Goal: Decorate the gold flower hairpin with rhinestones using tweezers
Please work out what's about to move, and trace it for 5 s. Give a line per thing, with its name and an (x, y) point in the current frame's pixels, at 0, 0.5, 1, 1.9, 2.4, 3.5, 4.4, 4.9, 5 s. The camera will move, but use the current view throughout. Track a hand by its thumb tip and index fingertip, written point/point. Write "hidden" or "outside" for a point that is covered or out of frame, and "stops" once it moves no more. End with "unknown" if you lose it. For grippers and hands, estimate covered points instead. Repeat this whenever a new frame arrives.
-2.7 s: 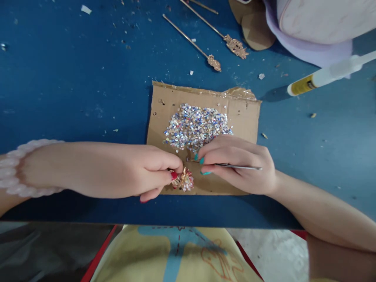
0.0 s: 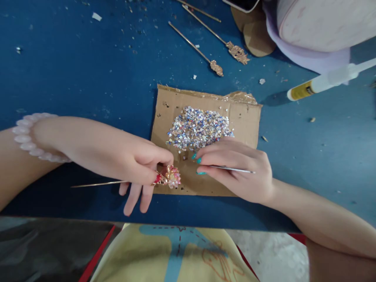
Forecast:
gold flower hairpin with pink stones: (164, 179) (166, 174) (167, 171) (172, 143) (181, 147) (193, 166) stops
metal tweezers: (223, 168) (221, 166) (223, 165) (225, 166) (265, 145) (241, 172) stops
left hand: (161, 187)/(166, 192) (162, 187)/(158, 196) (171, 178)/(175, 188) (178, 143)/(199, 134) (187, 150)/(202, 148) (199, 169)/(219, 164) (197, 168)/(220, 162) (201, 169)/(220, 164) (200, 170)/(220, 164)
right hand: (194, 166)/(198, 168) (195, 164)/(198, 167) (197, 163)/(198, 167) (200, 163)/(199, 167) (237, 142)/(232, 149) (209, 164)/(208, 169) (212, 162)/(209, 168) (210, 163)/(207, 169) (209, 165)/(209, 169)

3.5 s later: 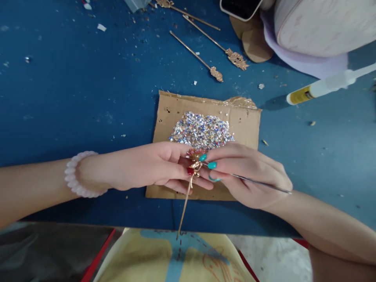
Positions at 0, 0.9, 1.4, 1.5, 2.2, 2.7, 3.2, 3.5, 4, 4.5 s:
metal tweezers: (242, 177) (242, 178) (241, 178) (242, 178) (241, 180) (238, 182) (235, 181) (234, 180) (252, 179) (263, 163)
left hand: (200, 173)/(220, 168) (198, 173)/(220, 166) (202, 173)/(221, 168) (201, 174)/(221, 168) (200, 174)/(218, 171) (201, 177)/(220, 170) (200, 179)/(217, 173) (200, 180)/(216, 174) (199, 165)/(215, 173) (193, 162)/(214, 168)
right hand: (210, 169)/(209, 174) (213, 167)/(210, 173) (211, 168)/(208, 174) (210, 170)/(210, 174) (212, 171)/(210, 176) (209, 175)/(205, 177) (207, 174)/(206, 174) (206, 172)/(206, 175) (225, 174)/(221, 178) (235, 160)/(230, 165)

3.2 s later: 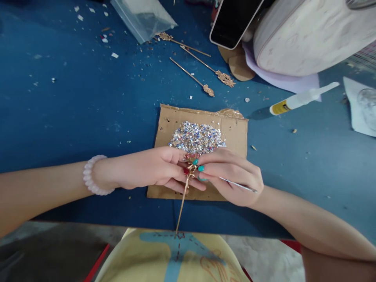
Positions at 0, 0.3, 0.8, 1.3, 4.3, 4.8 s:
metal tweezers: (225, 179) (225, 178) (238, 176) (246, 163) hidden hidden
left hand: (196, 180)/(211, 174) (196, 180)/(211, 175) (195, 167)/(209, 174) (190, 165)/(208, 170) (187, 175)/(203, 166) (186, 175)/(203, 166)
right hand: (202, 174)/(201, 174) (201, 173)/(200, 175) (216, 172)/(213, 176) (224, 161)/(220, 165) unknown

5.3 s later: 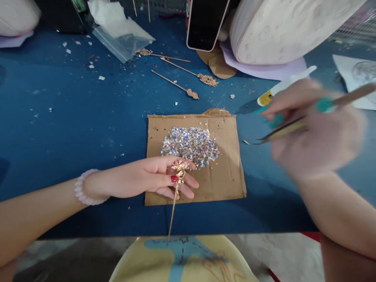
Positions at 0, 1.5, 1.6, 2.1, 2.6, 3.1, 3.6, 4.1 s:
metal tweezers: (314, 115) (230, 156) (229, 156) (229, 160) (229, 165) (231, 163) (229, 176) (229, 156)
right hand: (275, 115)/(242, 118) (213, 156)/(210, 161) (212, 156)/(209, 160) (214, 159)/(210, 164) (212, 163)/(208, 167) (217, 160)/(212, 166) (214, 177)/(205, 181) (218, 159)/(210, 162)

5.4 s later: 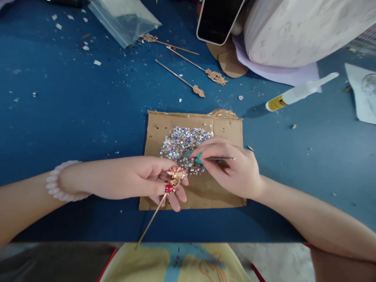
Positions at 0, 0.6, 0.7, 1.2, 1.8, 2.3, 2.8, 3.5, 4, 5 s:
metal tweezers: (211, 158) (213, 158) (213, 158) (213, 158) (229, 175) (228, 187) (229, 189) (230, 190) (230, 194) (227, 192)
left hand: (177, 188)/(186, 190) (178, 189)/(186, 190) (177, 189)/(185, 191) (177, 188)/(186, 190) (176, 182)/(190, 183) (176, 187)/(190, 185) stops
right hand: (203, 154)/(197, 161) (205, 155)/(198, 161) (205, 155)/(198, 160) (205, 155)/(198, 161) (209, 170)/(210, 182) (205, 178)/(206, 192) (204, 179)/(208, 195) (203, 181)/(209, 195) (207, 186)/(209, 195) (205, 185)/(206, 193)

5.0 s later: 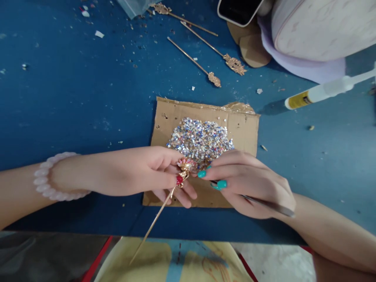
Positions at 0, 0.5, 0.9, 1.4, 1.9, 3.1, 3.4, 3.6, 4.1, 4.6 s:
gold flower hairpin with pink stones: (182, 177) (182, 177) (182, 177) (179, 181) (175, 187) (173, 194) (170, 173) (167, 158) (168, 144) (168, 143)
metal tweezers: (244, 196) (244, 197) (243, 198) (260, 169) (247, 169) (233, 177) (232, 172) (231, 168) (234, 160) (220, 148)
left hand: (187, 191)/(197, 185) (185, 184)/(198, 185) (183, 184)/(197, 184) (184, 189)/(192, 189) (181, 196)/(193, 196) (171, 200)/(183, 210) (172, 183)/(182, 187) (169, 162)/(182, 170) (173, 148)/(180, 157) (177, 151)/(185, 151)
right hand: (218, 185)/(220, 195) (217, 187)/(221, 195) (217, 185)/(220, 195) (234, 164)/(237, 174) (225, 164)/(225, 171) (217, 168)/(213, 179) (215, 167)/(213, 175) (215, 165)/(211, 170) (215, 155)/(213, 161) (206, 145)/(204, 151)

